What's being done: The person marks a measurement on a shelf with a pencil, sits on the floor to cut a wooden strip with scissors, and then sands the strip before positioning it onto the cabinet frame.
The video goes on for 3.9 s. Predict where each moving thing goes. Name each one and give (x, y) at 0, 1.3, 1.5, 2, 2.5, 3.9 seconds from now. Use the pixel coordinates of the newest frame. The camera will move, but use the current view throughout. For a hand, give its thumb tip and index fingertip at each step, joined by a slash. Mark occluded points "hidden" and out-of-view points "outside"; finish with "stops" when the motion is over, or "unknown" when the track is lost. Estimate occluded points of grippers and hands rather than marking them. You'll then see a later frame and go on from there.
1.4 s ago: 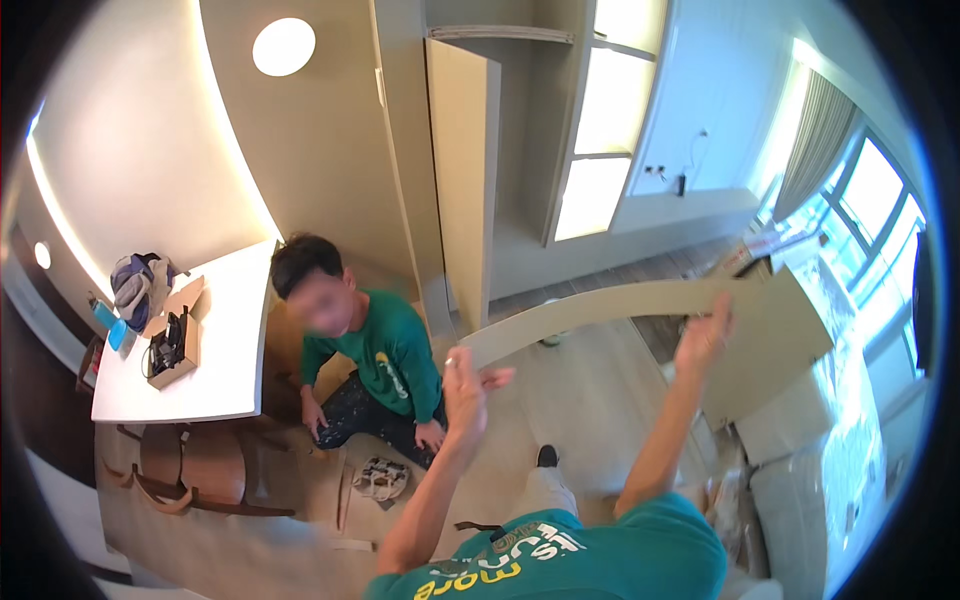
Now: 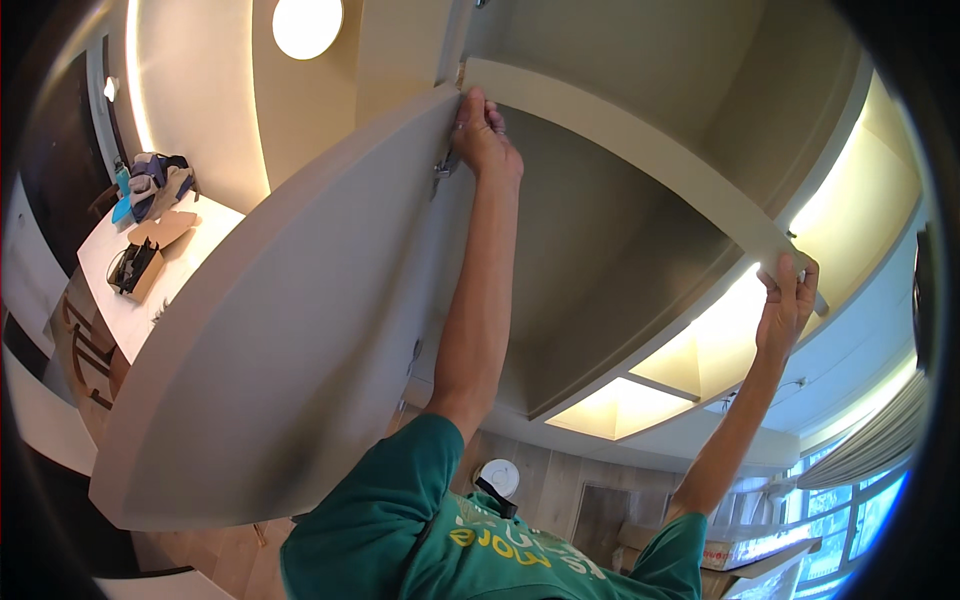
long beige veneer strip: (660, 154) (621, 128) (672, 161) (634, 139) (632, 135) (652, 139)
right hand: (790, 261)/(791, 255) (618, 108)/(637, 118) (566, 89)/(582, 89) (501, 70)/(523, 76) (502, 69)/(526, 76) (508, 95)/(522, 56)

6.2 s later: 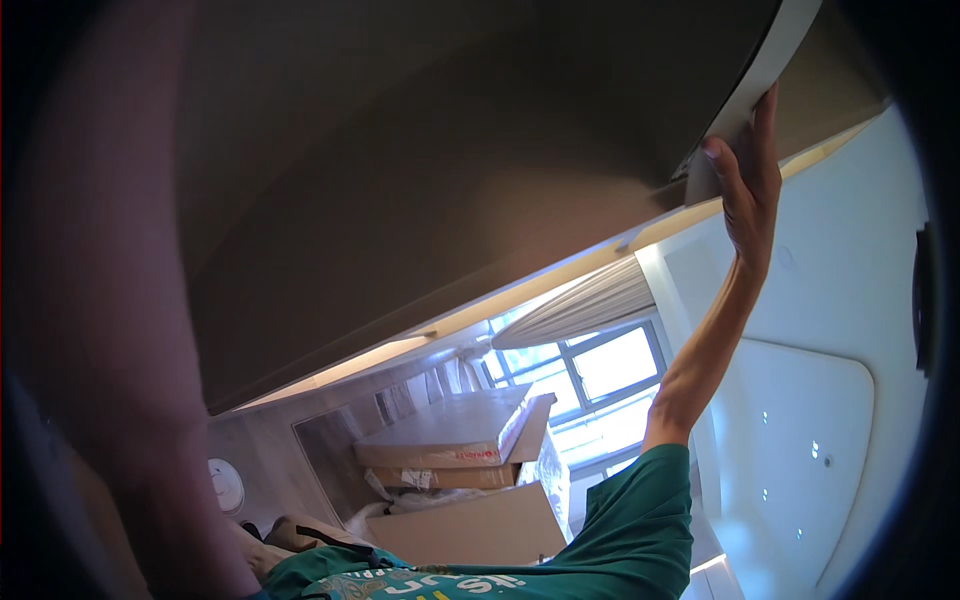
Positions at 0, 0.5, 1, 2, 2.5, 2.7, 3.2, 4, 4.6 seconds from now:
long beige veneer strip: (787, 33) (735, 83) outside outside (750, 49) (773, 50) outside outside outside
right hand: (708, 136)/(759, 76) (689, 162)/(716, 109) (667, 154)/(687, 102) (654, 132)/(708, 125) (560, 199)/(610, 146) (604, 237)/(643, 191) (659, 384)/(667, 369) unknown

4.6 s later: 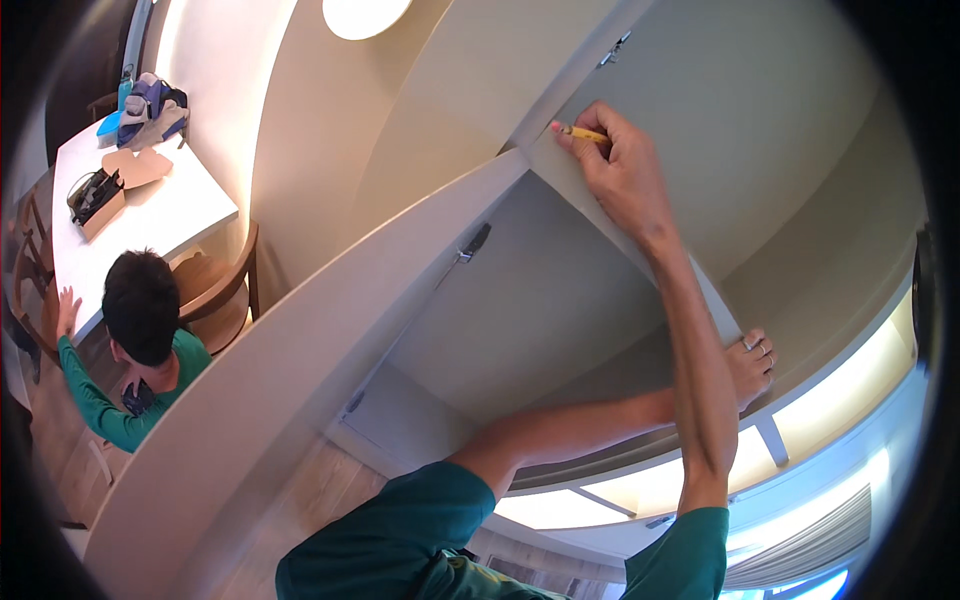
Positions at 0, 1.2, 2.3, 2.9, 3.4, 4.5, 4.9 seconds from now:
long beige veneer strip: (630, 240) (703, 314) (705, 318) (705, 318) (701, 316) (679, 289) (682, 292)
yellow pencil: (582, 133) (756, 423) (755, 424) (755, 424) (756, 423) (711, 473) (764, 435)
left hand: (750, 397)/(744, 386) (752, 372)/(750, 365) stops
right hand: (569, 135)/(583, 144) (759, 401)/(761, 408) (757, 397)/(760, 408) (756, 397)/(760, 408) (757, 400)/(760, 410) (710, 454)/(710, 456) (764, 414)/(766, 411)

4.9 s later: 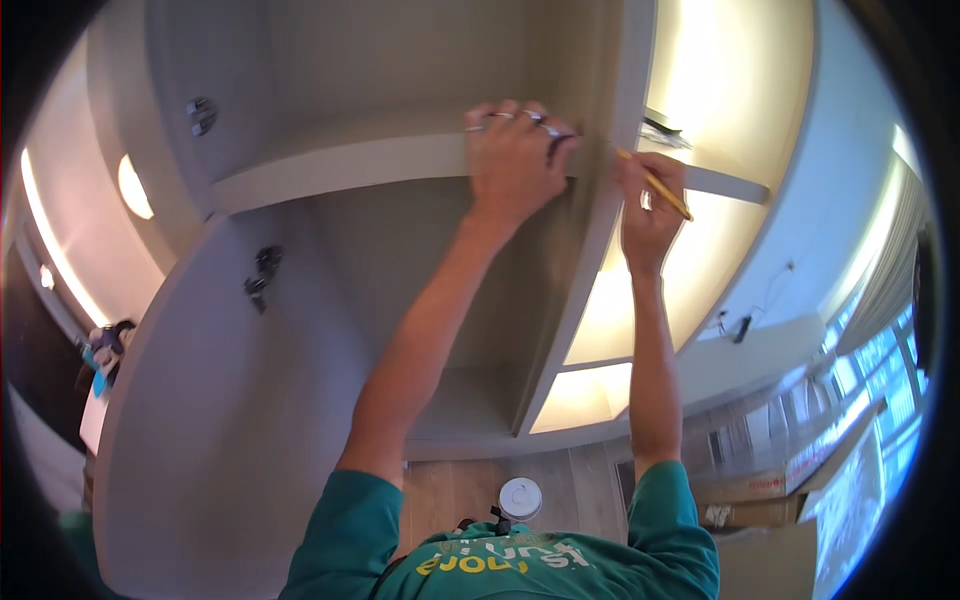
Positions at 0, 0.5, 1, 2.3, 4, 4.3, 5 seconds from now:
long beige veneer strip: (387, 160) (396, 160) (398, 162) (399, 159) outside outside outside
yellow pencil: (655, 184) (624, 175) (619, 175) (681, 323) hidden hidden hidden
left hand: (569, 140)/(560, 136) (562, 139)/(557, 138) (562, 138)/(560, 140) (568, 158)/(562, 160) (400, 516)/(399, 512) outside outside
right hand: (628, 164)/(631, 160) (597, 156)/(608, 156) (591, 155)/(603, 157) (663, 302)/(673, 298) unknown

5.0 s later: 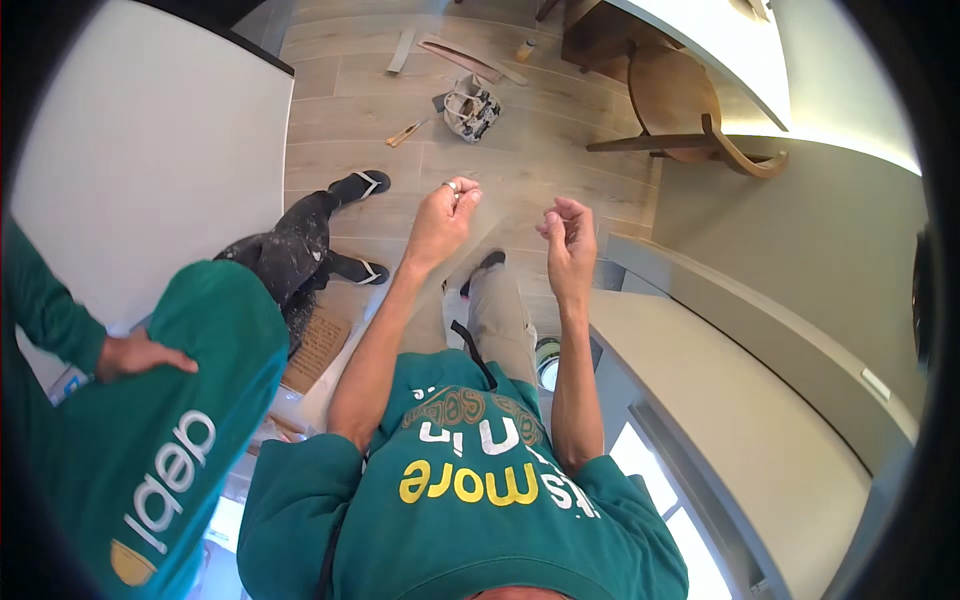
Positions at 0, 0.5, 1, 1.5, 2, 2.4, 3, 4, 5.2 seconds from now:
long beige veneer strip: (442, 262) (342, 88) outside (407, 24) (452, 45) (433, 71) (453, 28) (455, 23) (432, 34)
canvas tool bag: (470, 109) (470, 109) (470, 109) (477, 122) (477, 121) (481, 127) (471, 126) (471, 119) (486, 117)
left hand: (479, 192)/(479, 198) (457, 3)/(456, 11) outside/(443, 3) (457, 73)/(456, 74) (450, 111)/(453, 112) (457, 94)/(461, 98) (467, 78)/(468, 77) (479, 72)/(478, 73) (414, 79)/(412, 80)
right hand: (553, 215)/(556, 202) (533, 157)/(531, 154) (481, 107)/(484, 107) (496, 131)/(499, 130) (479, 118)/(484, 118) (478, 129)/(487, 134) (473, 114)/(478, 118) (482, 117)/(487, 118) (413, 94)/(425, 95)

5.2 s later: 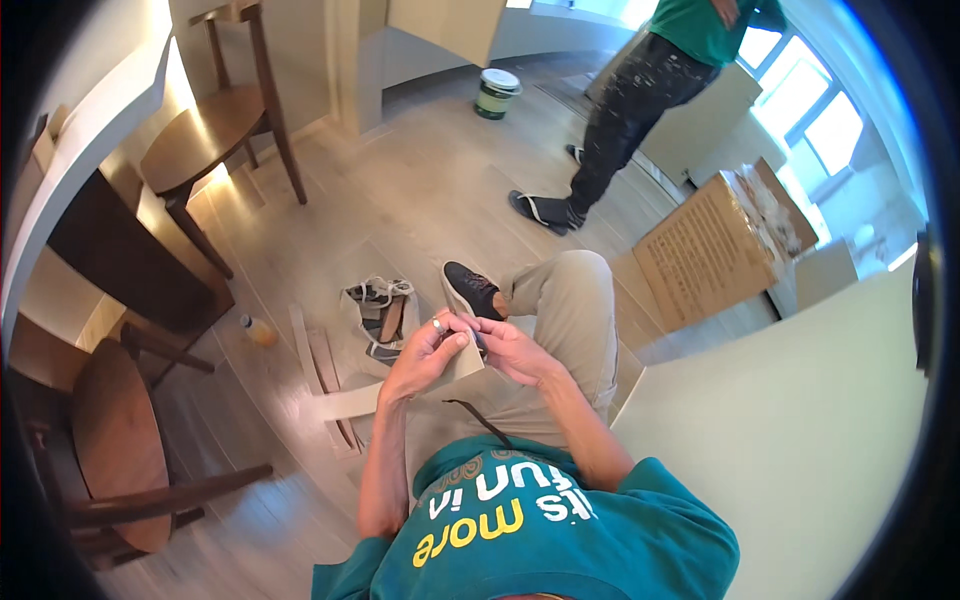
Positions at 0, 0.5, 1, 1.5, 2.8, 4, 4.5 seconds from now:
long beige veneer strip: (367, 399) (340, 408) (343, 408) (357, 404) (397, 374) (405, 369) (395, 366)
dark-handled scissors: (478, 339) (479, 333) (524, 340) (511, 347) (516, 336) (527, 338) (523, 340)
left hand: (464, 337)/(466, 340) (447, 320)/(449, 317) (456, 305)/(452, 303) (461, 297)/(458, 294) (482, 287)/(476, 285) (491, 289)/(488, 286) (490, 278)/(487, 275)
right hand: (474, 329)/(455, 324) (481, 337)/(470, 329) (517, 371)/(517, 361) (519, 379)/(518, 364) (522, 366)/(527, 345) (531, 363)/(540, 353) (522, 348)/(524, 345)

